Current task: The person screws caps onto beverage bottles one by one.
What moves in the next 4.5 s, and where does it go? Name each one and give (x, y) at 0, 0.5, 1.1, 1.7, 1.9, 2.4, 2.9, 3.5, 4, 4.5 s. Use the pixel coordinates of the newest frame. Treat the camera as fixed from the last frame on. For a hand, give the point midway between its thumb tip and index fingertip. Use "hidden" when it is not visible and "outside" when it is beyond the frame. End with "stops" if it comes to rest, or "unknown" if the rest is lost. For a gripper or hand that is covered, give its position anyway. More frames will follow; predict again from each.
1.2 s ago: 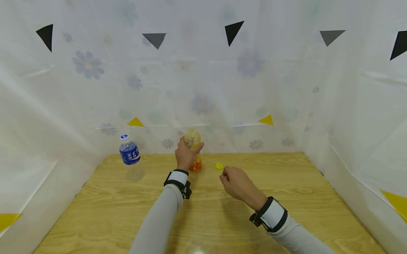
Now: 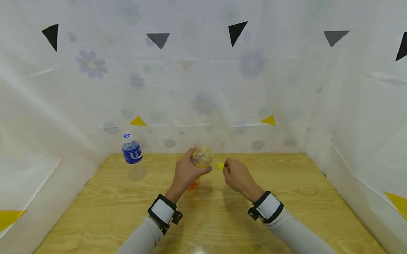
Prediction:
yellow bottle cap: (221, 167) (221, 167) (222, 159) (222, 152) (223, 150) (229, 159) (226, 163) (225, 146) (218, 150) (218, 153)
left hand: (208, 158) (211, 159) (213, 159) (212, 158) (212, 157) (213, 157) (211, 158) (213, 160) (212, 162) (214, 164)
right hand: (225, 168) (221, 149) (221, 165) (220, 162) (222, 152) (229, 161) (225, 167) (225, 149) (218, 151) (218, 154)

